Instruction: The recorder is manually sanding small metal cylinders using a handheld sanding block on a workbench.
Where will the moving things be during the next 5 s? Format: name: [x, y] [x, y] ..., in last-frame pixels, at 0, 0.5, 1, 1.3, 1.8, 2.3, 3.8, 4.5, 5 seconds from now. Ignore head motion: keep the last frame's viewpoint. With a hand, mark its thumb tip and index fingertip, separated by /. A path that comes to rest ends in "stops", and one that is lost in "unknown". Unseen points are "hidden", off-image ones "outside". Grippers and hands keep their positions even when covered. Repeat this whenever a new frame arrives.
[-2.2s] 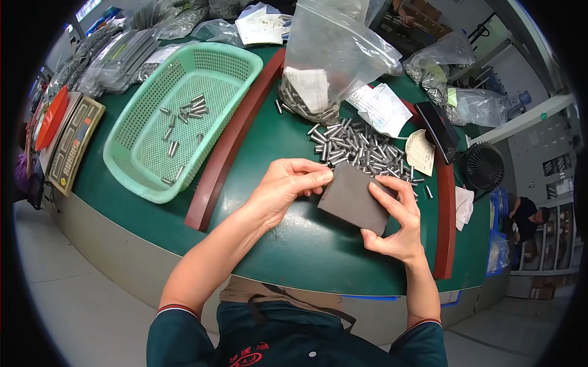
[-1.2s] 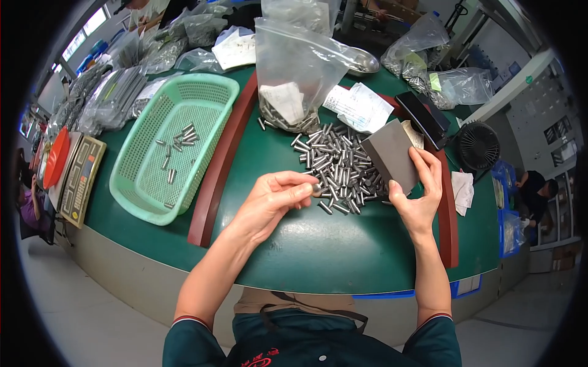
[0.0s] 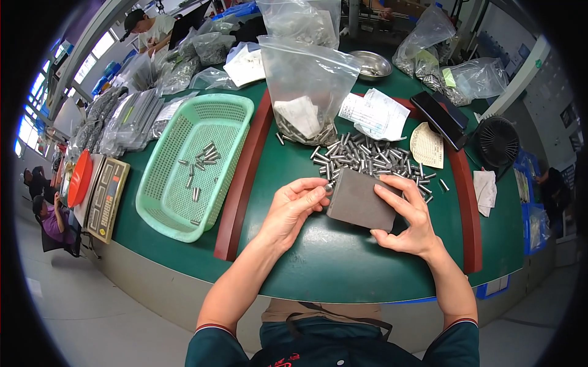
dark gray sanding block: [363, 200] [362, 205] [379, 187] [379, 189] [370, 197] [368, 205] [395, 177] [392, 179] [371, 209]
small metal cylinder: [329, 186] [331, 191] [337, 203] [334, 201] [334, 201] [332, 200] [338, 206] [335, 199] [335, 201]
left hand: [319, 189]/[323, 182] [328, 199]/[328, 190] [332, 207]/[333, 201] [327, 200]/[330, 196] [329, 202]/[330, 198] [326, 200]/[329, 198] [329, 204]/[337, 198] [323, 200]/[333, 192] [328, 202]/[331, 199]
right hand: [376, 230]/[373, 189] [375, 233]/[370, 193] [388, 217]/[390, 176] [388, 221]/[389, 178] [382, 228]/[380, 186] [380, 234]/[376, 192] [401, 206]/[408, 166] [396, 208]/[403, 170] [385, 235]/[378, 195]

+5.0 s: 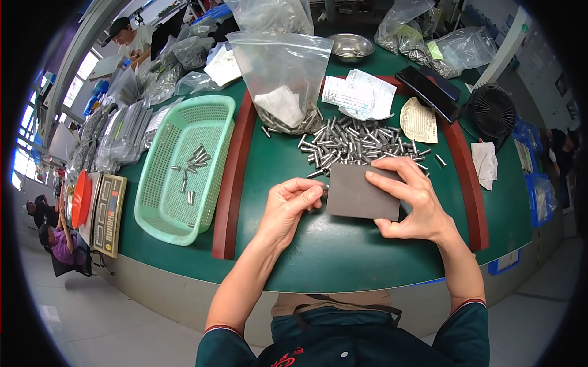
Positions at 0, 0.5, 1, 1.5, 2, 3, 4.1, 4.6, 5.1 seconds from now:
dark gray sanding block: [363, 192] [364, 190] [361, 190] [386, 154] [383, 157] [363, 188] [375, 166] [361, 192] [379, 163]
right hand: [381, 218]/[368, 177] [383, 218]/[368, 175] [381, 218]/[366, 176] [398, 185]/[398, 140] [396, 189]/[394, 144] [380, 215]/[369, 173] [389, 197]/[386, 152] [379, 220]/[367, 177] [389, 195]/[390, 150]

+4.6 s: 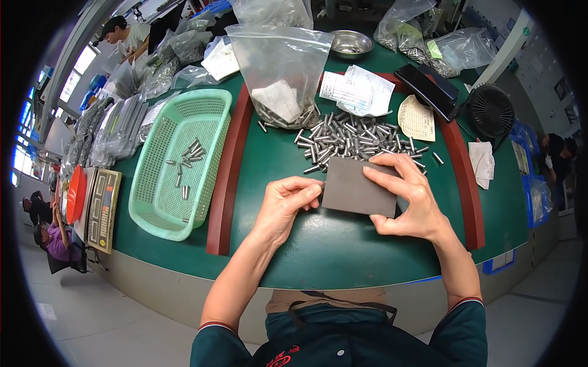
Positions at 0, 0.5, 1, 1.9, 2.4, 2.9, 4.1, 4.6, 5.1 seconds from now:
dark gray sanding block: [359, 187] [378, 159] [361, 182] [357, 178] [388, 147] [389, 147] [363, 166] [361, 151] [362, 154]
small metal cylinder: [322, 185] [324, 186] [322, 184] [319, 178] [323, 182] [315, 177] [324, 183] [337, 194] [335, 191]
left hand: [317, 188]/[321, 186] [314, 186]/[321, 183] [313, 184]/[318, 182] [310, 179]/[317, 177] [311, 181]/[320, 177] [300, 170]/[318, 169] [321, 189]/[329, 180] [332, 202]/[340, 198] [331, 197]/[338, 186]
right hand: [376, 217]/[365, 172] [387, 191]/[389, 146] [376, 211]/[369, 167] [372, 209]/[366, 164] [395, 179]/[402, 135] [394, 176]/[403, 136] [374, 199]/[378, 154] [367, 181]/[376, 139] [365, 187]/[377, 144]

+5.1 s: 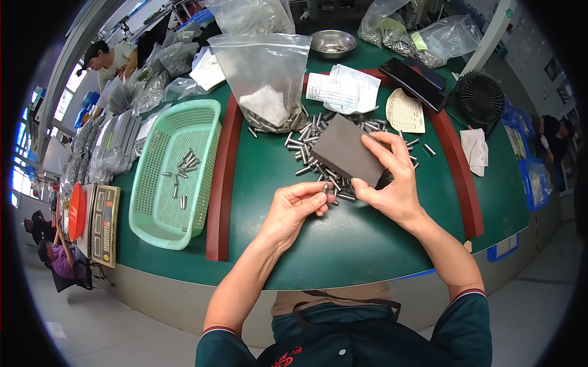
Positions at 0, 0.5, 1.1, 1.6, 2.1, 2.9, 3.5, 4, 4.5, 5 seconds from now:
dark gray sanding block: [349, 151] [330, 177] [358, 142] [329, 167] [324, 189] [349, 143] [357, 139] [346, 143] [326, 160] [357, 140]
small metal cylinder: [326, 190] [324, 189] [321, 187] [328, 200] [327, 197] [325, 192] [321, 189] [327, 193] [326, 193] [314, 185]
left hand: [322, 197]/[328, 185] [328, 197]/[331, 184] [317, 196]/[326, 182] [319, 200]/[326, 194] [321, 198]/[329, 191] [316, 193]/[324, 185] [316, 190]/[329, 183] [316, 194]/[325, 190] [316, 195]/[322, 189] [314, 190]/[316, 186]
right hand: [356, 184]/[363, 140] [341, 208]/[342, 162] [362, 171]/[372, 132] [339, 199]/[342, 154] [335, 219]/[333, 173] [352, 179]/[356, 138] [359, 169]/[370, 131] [349, 180]/[357, 139] [342, 186]/[349, 144] [359, 170]/[369, 134]

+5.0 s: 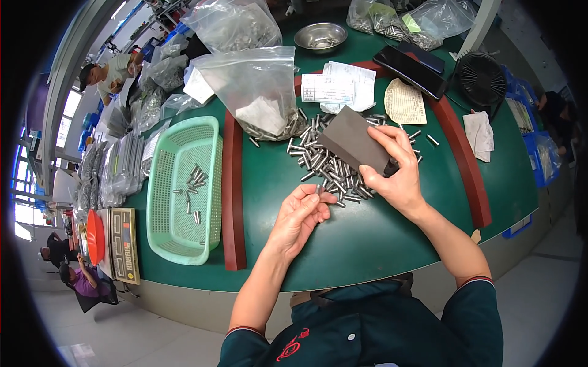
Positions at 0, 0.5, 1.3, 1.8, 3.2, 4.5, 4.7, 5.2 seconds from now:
dark gray sanding block: [355, 141] [336, 163] [354, 134] [316, 207] [360, 134] hidden hidden [360, 136]
small metal cylinder: [318, 190] [323, 194] [327, 206] hidden [315, 194] [320, 193] stops
left hand: [318, 196]/[320, 190] [317, 202]/[319, 194] [317, 204]/[334, 204] [314, 198]/[322, 194] [304, 191]/[314, 188] [311, 198]/[308, 191] stops
right hand: [360, 171]/[366, 133] [346, 199]/[344, 155] [356, 176]/[361, 133] [342, 218]/[329, 173] [366, 168]/[373, 127] unknown

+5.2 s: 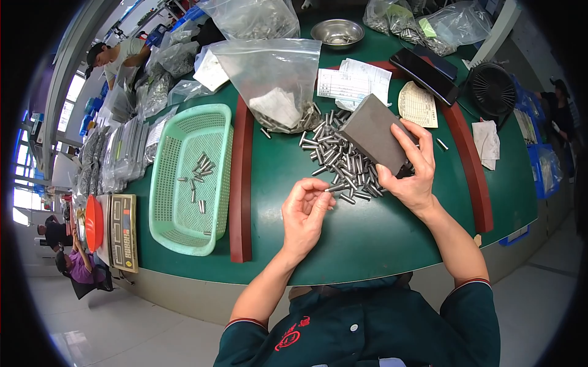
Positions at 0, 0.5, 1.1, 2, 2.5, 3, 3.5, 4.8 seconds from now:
dark gray sanding block: [377, 135] [381, 132] [390, 131] [394, 131] [407, 121] [410, 118] [409, 117] [404, 125]
small metal cylinder: [334, 188] [331, 185] [213, 217] hidden hidden hidden hidden hidden
small metal cylinder: hidden hidden hidden hidden [338, 166] [335, 158] [336, 151] [192, 204]
left hand: [324, 193]/[322, 185] [319, 186]/[323, 178] [207, 222]/[203, 215] [330, 174]/[322, 170] [342, 171]/[334, 167] [342, 162]/[345, 158] [343, 161]/[342, 147] [195, 212]/[197, 204]
right hand: [381, 167]/[390, 127] [384, 165]/[394, 125] [394, 162]/[403, 123] [404, 161]/[406, 124] [414, 151]/[418, 118] [416, 145]/[419, 114] [414, 143]/[418, 113] [410, 156]/[414, 120]

